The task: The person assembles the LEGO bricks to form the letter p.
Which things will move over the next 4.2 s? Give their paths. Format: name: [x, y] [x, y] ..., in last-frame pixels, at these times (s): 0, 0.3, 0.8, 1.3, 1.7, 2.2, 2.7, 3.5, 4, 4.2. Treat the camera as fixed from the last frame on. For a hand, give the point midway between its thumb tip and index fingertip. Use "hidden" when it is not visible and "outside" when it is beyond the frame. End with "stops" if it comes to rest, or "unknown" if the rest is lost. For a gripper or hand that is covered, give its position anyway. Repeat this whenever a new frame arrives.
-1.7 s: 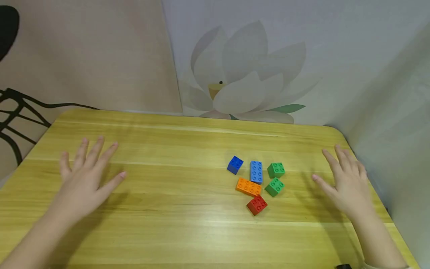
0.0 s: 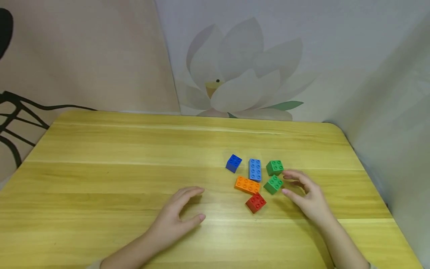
red square brick: [255, 203] [255, 203] [255, 203] [255, 203] [255, 203] [255, 201] [257, 204] [248, 207] [236, 205] [233, 205]
green square brick: [273, 185] [273, 185] [273, 185] [273, 185] [273, 185] [273, 185] [274, 186] [277, 186] [273, 191] [270, 193]
left hand: [201, 203] [216, 210] [239, 212] [247, 206] [254, 205] [253, 203] [254, 205] [246, 207] [233, 206] [230, 207]
right hand: [279, 182] [275, 183] [273, 184] [270, 183] [268, 184] [268, 184] [269, 185] [272, 185] [267, 191] [265, 193]

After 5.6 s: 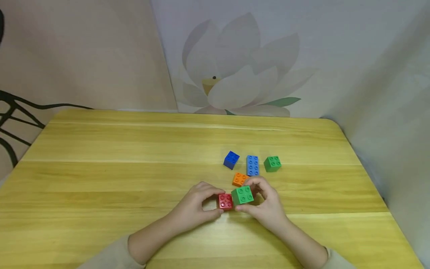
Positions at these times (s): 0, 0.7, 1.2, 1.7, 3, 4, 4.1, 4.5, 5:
green square brick: [243, 196] [232, 197] [230, 198] stops
right hand: [236, 196] [226, 198] [223, 200] [223, 199] [217, 202] [220, 199] [222, 198] [234, 197] [248, 188]

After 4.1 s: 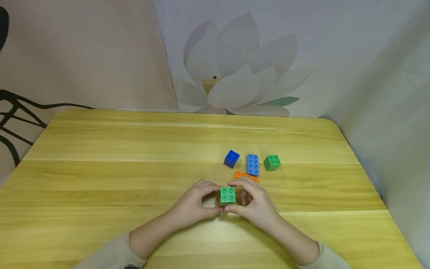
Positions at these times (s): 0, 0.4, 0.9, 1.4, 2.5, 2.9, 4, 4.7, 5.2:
orange long brick: [245, 176] [245, 176] [245, 176] [245, 176] [245, 181] [245, 181] [246, 180] [242, 189] [238, 192]
right hand: [223, 196] [234, 195] [248, 186] [247, 183] [244, 183] [245, 182] [247, 181] [243, 188] [239, 191]

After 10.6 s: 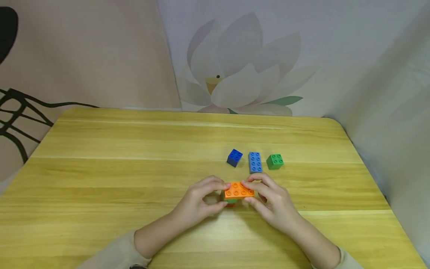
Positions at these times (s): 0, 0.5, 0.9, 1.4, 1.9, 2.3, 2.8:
right hand: [239, 192] [239, 191] [239, 191] [243, 189] [262, 169] [273, 160] [274, 158]

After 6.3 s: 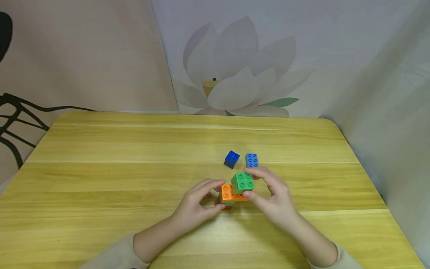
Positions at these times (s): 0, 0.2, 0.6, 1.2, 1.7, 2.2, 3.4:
green square brick: [243, 183] [239, 185] [235, 187] [232, 188] stops
right hand: [240, 182] [236, 185] [232, 187] [229, 187] [227, 187] stops

